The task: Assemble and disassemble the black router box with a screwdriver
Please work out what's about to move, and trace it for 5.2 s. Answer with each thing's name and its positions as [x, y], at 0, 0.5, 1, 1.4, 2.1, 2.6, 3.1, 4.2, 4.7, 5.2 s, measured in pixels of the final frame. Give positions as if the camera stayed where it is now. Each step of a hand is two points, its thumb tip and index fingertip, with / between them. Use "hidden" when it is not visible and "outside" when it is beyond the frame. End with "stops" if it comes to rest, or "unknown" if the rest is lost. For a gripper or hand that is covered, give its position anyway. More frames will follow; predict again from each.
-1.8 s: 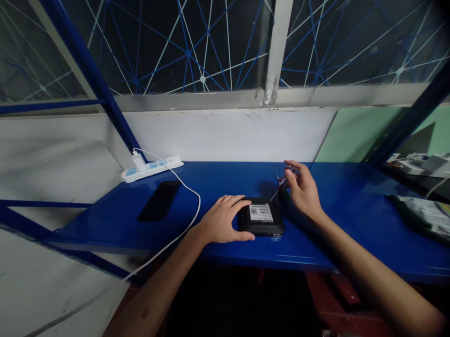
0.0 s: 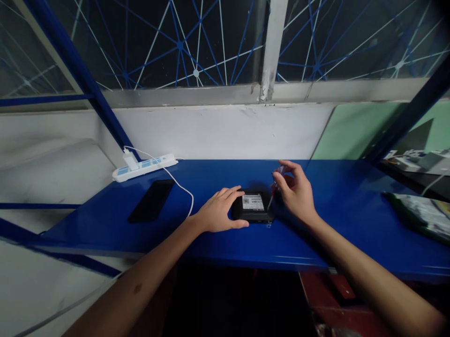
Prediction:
small red and clear-blue screwdriver: [276, 186] [275, 189] [275, 188] [275, 188] [276, 188] [276, 188] [276, 188] [264, 183] [250, 186] [250, 186]
right hand: [276, 174]/[278, 163] [278, 172]/[277, 166] [278, 172]/[278, 164] [278, 173]/[276, 166] [281, 171]/[275, 164] [283, 171]/[277, 164] [275, 173]/[276, 163] [265, 171]/[267, 159] [252, 175]/[254, 163] [252, 180]/[253, 167]

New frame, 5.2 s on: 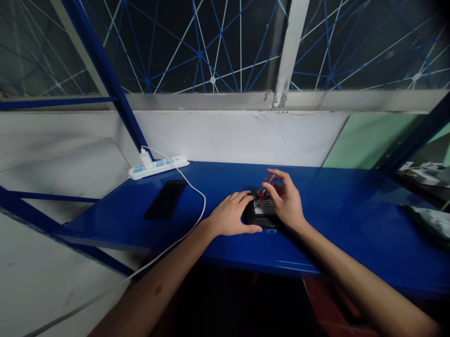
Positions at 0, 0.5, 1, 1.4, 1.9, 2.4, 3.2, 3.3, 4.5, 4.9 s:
small red and clear-blue screwdriver: [264, 190] [269, 191] [271, 191] [271, 193] [271, 192] [270, 192] [271, 192] [271, 192] [304, 185] hidden
right hand: [266, 184]/[267, 171] [273, 182]/[270, 171] [276, 181]/[270, 173] [270, 184]/[268, 175] [272, 183]/[270, 172] [273, 183]/[271, 172] [273, 184]/[271, 171] [271, 185]/[270, 171] [298, 190]/[291, 178] [301, 199]/[283, 198]

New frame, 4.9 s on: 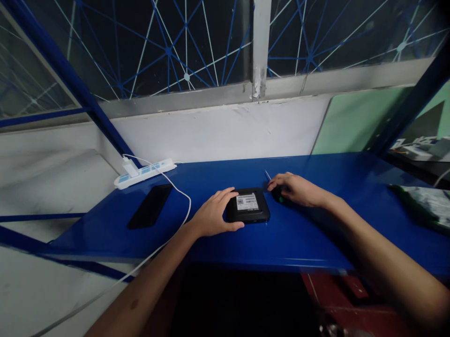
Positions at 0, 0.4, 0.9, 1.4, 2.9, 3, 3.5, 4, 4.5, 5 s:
green and black screwdriver: [276, 192] [274, 190] [277, 175] [289, 169] [288, 178] [288, 178] [298, 187] [308, 208] [308, 216] [301, 211]
right hand: [286, 192]/[268, 193] [275, 195]/[270, 197] [279, 180]/[273, 174] [295, 155]/[295, 155] [289, 159]/[290, 162] [288, 159]/[291, 162] [297, 174]/[306, 170] [317, 200]/[326, 200] [312, 216]/[315, 211] [305, 212]/[304, 208]

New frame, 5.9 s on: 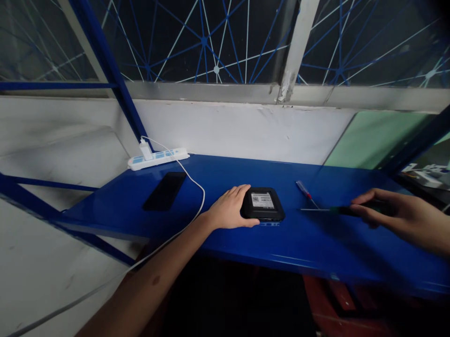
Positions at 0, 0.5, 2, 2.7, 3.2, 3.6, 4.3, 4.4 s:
green and black screwdriver: [348, 211] [306, 197] [301, 189] stops
left hand: [259, 224]/[253, 186] [259, 224]/[253, 186] [256, 225]/[253, 189] [257, 234]/[259, 193] [259, 237]/[258, 192] [258, 236]/[260, 198] [255, 238]/[259, 201] [255, 239]/[258, 200]
right hand: [352, 208]/[351, 206] [304, 202]/[308, 202] [273, 229]/[261, 188] [273, 237]/[258, 189] [271, 237]/[259, 193] [271, 238]/[259, 194] stops

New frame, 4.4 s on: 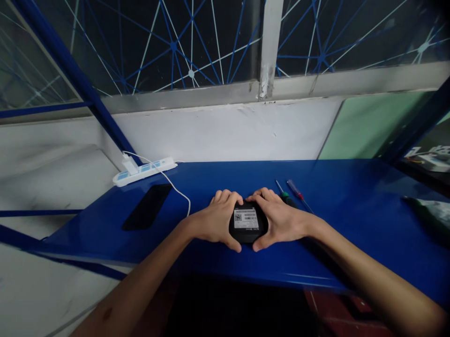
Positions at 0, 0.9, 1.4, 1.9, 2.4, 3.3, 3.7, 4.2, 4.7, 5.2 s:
black router cover with white label: [247, 220] [248, 222] [250, 208] [264, 193] [258, 197] [258, 201] [254, 196] [262, 191] [255, 180] [253, 182]
black router shell with green circuit board: [247, 239] [248, 241] [248, 239] [246, 226] [203, 212] stops
left hand: [239, 254]/[243, 209] [241, 253]/[247, 207] [246, 238]/[241, 188] [241, 253]/[240, 195] [193, 235]/[202, 188] [256, 225]/[264, 186] [251, 221]/[258, 184] [264, 216]/[274, 170] [257, 199]/[254, 160] [245, 195]/[247, 166]
right hand: [257, 254]/[246, 205] [255, 255]/[242, 201] [258, 233]/[251, 182] [268, 212]/[266, 171] [263, 219]/[258, 175] [262, 222]/[256, 177] [263, 220]/[260, 170] [263, 215]/[269, 160] [258, 211]/[260, 160] [255, 206]/[263, 163]

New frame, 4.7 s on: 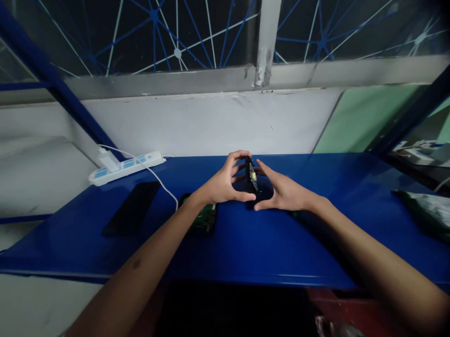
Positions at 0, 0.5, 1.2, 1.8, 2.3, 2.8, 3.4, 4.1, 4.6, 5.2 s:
small red and clear-blue screwdriver: [297, 190] [297, 190] [297, 190] [287, 178] [297, 163] [276, 181] [273, 183] [273, 189] [273, 194] [272, 196]
black router cover with white label: [252, 177] [249, 179] [251, 179] [256, 220] stops
left hand: [255, 199]/[251, 155] [241, 193]/[243, 162] [244, 202]/[242, 159] [251, 255]/[246, 202] [256, 255]/[244, 200] [255, 252]/[246, 201] stops
right hand: [255, 210]/[256, 155] [252, 203]/[259, 158] [267, 193]/[271, 151] [284, 181]/[284, 174] [290, 158]/[298, 139] [267, 177]/[276, 158] [268, 178]/[274, 159] [271, 177]/[273, 162] [271, 174]/[277, 169] [274, 174]/[269, 167]

